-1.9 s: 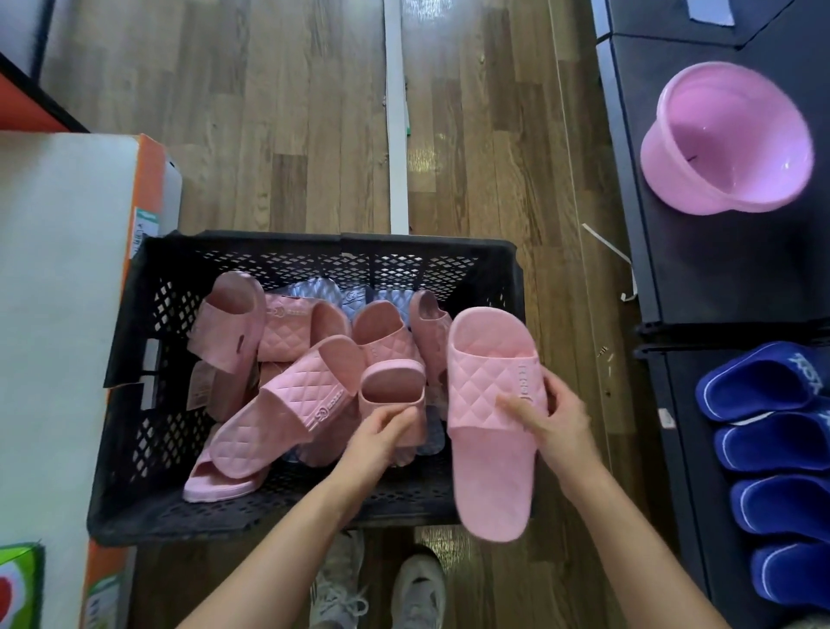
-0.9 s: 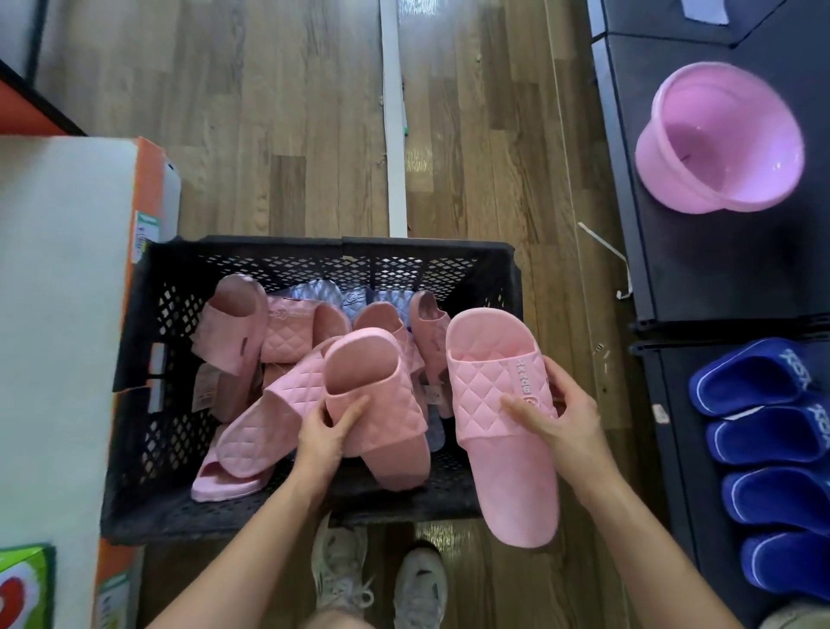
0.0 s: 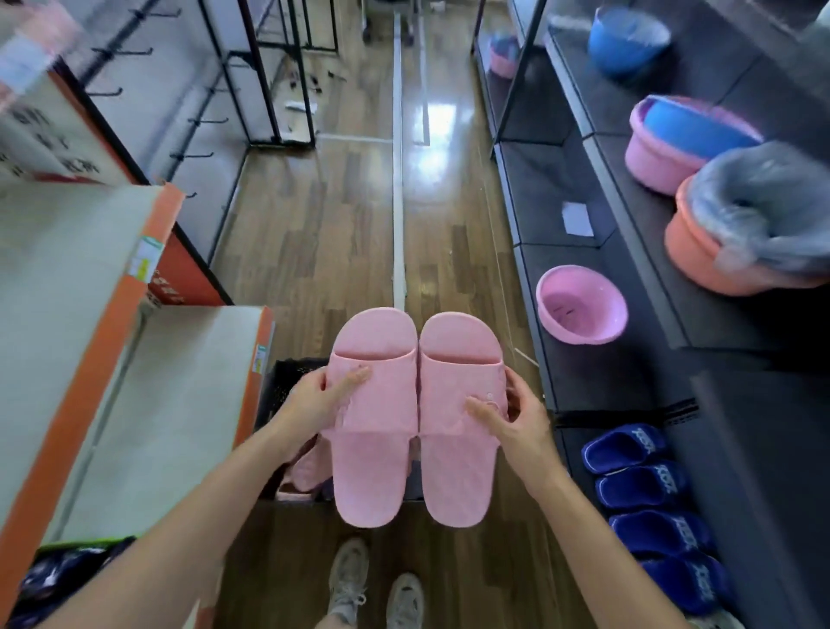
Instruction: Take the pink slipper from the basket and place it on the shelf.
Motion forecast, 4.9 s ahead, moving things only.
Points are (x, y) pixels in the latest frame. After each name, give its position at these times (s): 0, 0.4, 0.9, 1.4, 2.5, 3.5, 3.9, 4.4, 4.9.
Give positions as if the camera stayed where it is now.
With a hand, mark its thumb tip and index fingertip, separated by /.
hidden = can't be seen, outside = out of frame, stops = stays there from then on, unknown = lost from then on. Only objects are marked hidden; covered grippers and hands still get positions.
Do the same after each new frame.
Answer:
pink quilted slipper: (460, 418) (534, 459) outside hidden hidden hidden hidden hidden hidden
pink quilted slipper: (372, 415) (402, 414) (520, 581) hidden hidden hidden hidden hidden hidden
left hand: (367, 366)/(366, 382) (404, 347)/(392, 357) (629, 587)/(589, 458) unknown
right hand: (461, 399)/(484, 361) (559, 457)/(601, 380) outside unknown

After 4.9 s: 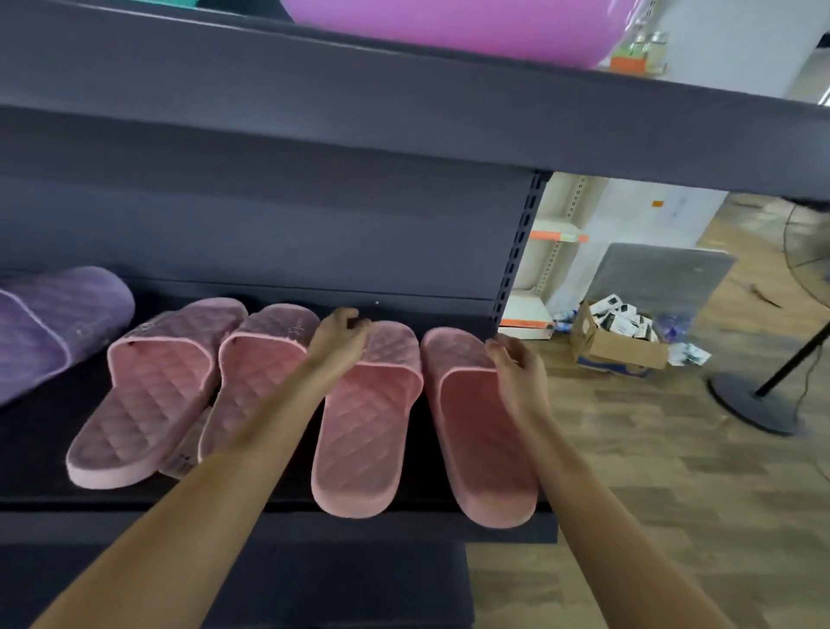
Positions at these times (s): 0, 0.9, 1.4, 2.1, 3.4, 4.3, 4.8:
pink quilted slipper: (476, 421) (464, 405) (459, 406) (459, 406) hidden hidden hidden
pink quilted slipper: (368, 415) (374, 398) (366, 399) (366, 399) hidden hidden hidden
left hand: (370, 325)/(363, 325) (423, 356)/(408, 323) (311, 414)/(321, 357) outside unknown
right hand: (488, 340)/(483, 341) (447, 357)/(461, 327) (435, 442)/(452, 388) outside/(339, 628) unknown

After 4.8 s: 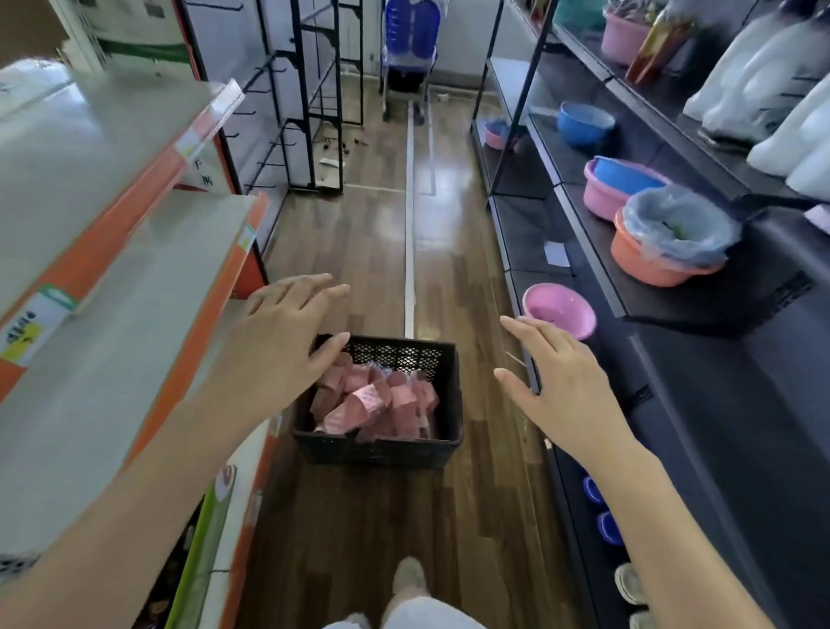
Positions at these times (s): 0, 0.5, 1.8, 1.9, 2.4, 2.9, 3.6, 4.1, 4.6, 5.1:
pink quilted slipper: (357, 407) (357, 407) (362, 399) (363, 400) (370, 384) (386, 383) (399, 384) (405, 365) (425, 304) (476, 261)
pink quilted slipper with tag: (331, 386) (331, 386) (331, 386) (331, 386) (331, 386) (336, 390) (353, 402) (350, 390) (351, 320) (400, 266)
left hand: (345, 332)/(338, 294) (356, 247)/(351, 234) (363, 400)/(350, 404) (365, 399)/(353, 403) (368, 380)/(365, 386) (354, 387)/(350, 389) (360, 375)/(345, 385) (358, 359)/(351, 366) (356, 286)/(349, 292) (403, 228)/(404, 230)
right hand: (497, 372)/(504, 319) (443, 273)/(443, 241) (392, 399)/(394, 389) (390, 400)/(392, 390) (375, 376)/(381, 388) (391, 381)/(396, 378) (402, 379)/(410, 381) (405, 365)/(419, 360) (423, 307)/(443, 298) (473, 261)/(502, 261)

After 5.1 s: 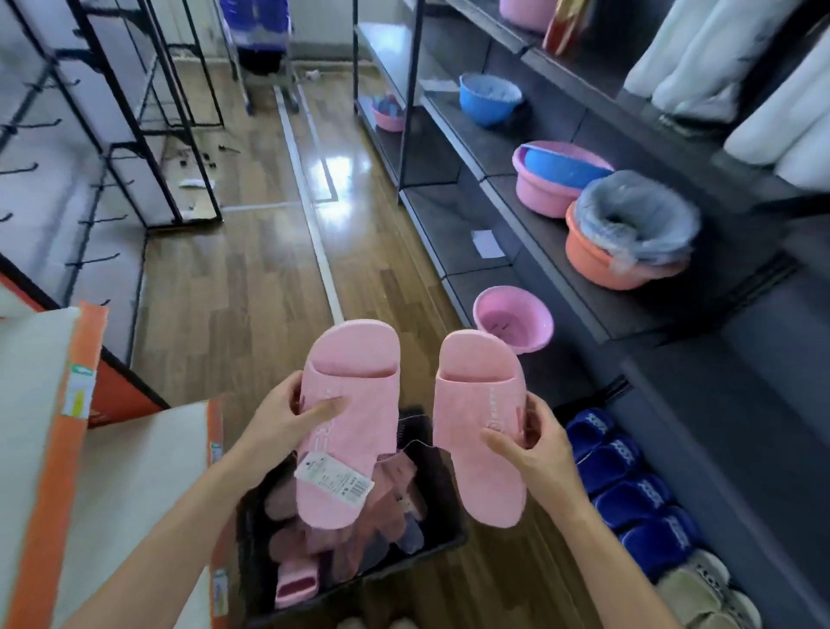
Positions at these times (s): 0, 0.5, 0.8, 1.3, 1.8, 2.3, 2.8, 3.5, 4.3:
pink quilted slipper: (481, 427) (621, 489) (790, 552) outside (784, 501) (741, 442) (737, 425) (752, 419) (752, 419)
pink quilted slipper with tag: (348, 421) (474, 417) (626, 448) (773, 494) (702, 426) (685, 387) (690, 380) (709, 374) (709, 374)
left hand: (346, 406)/(341, 378) (494, 401)/(483, 370) (684, 435)/(646, 403) outside/(788, 451) (751, 402)/(700, 391) (721, 363)/(701, 365) (722, 348)/(706, 349) (720, 386)/(720, 368) (631, 456)/(619, 422)
right hand: (480, 436)/(505, 389) (633, 493)/(681, 461) outside outside (811, 491)/outside (779, 428)/(767, 438) (790, 412)/(762, 429) (788, 454)/(816, 442) (789, 550)/(768, 518)

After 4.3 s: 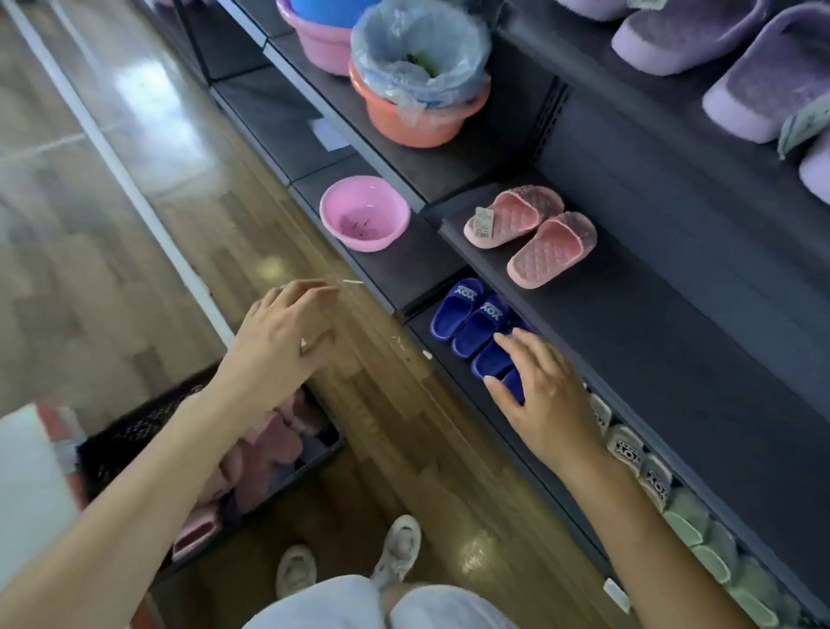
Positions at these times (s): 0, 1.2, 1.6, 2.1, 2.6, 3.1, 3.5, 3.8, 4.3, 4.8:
pink quilted slipper: hidden (139, 447) (183, 445) (186, 452) (156, 452) (141, 457) (115, 464) (87, 463) outside outside
pink quilted slipper with tag: hidden (199, 480) (199, 480) (199, 480) (193, 482) (199, 482) (193, 455) (174, 432) (103, 389) (93, 367)
left hand: (338, 331)/(338, 297) (120, 464)/(114, 444) (199, 443)/(175, 422) (195, 453)/(175, 435) (159, 455)/(140, 454) (142, 458)/(127, 459) (116, 459)/(100, 461) (89, 456)/(72, 456) outside outside
right hand: (489, 371)/(498, 343) (190, 431)/(205, 411) (222, 422)/(231, 408) (222, 428)/(231, 416) (230, 462)/(232, 455) (227, 471)/(229, 464) (225, 437)/(222, 438) (203, 405)/(194, 406) (134, 339)/(139, 338) (154, 290)/(151, 291)

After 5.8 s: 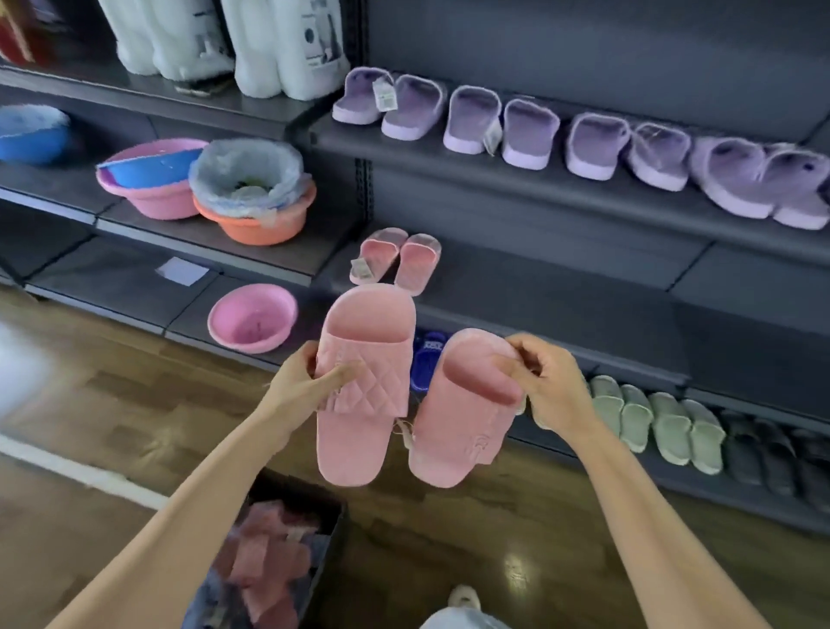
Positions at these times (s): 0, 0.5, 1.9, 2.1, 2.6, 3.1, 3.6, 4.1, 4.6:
pink quilted slipper: (363, 384) (482, 364) (456, 286) (454, 286) (458, 274) stops
pink quilted slipper with tag: (466, 407) (596, 384) (500, 296) (497, 299) (497, 285) stops
left hand: (368, 365)/(349, 345) (499, 336)/(483, 332) (464, 250)/(459, 256) (458, 251)/(459, 257) (460, 251)/(456, 247) (444, 261)/(438, 251) (454, 327)/(445, 307) (346, 450)/(329, 420) outside
right hand: (490, 355)/(493, 358) (623, 340)/(626, 341) (522, 254)/(520, 259) (517, 261)/(518, 262) (511, 265)/(515, 260) (518, 282)/(521, 270) (562, 334)/(557, 311) (465, 396)/(446, 368) (269, 504)/(248, 474)

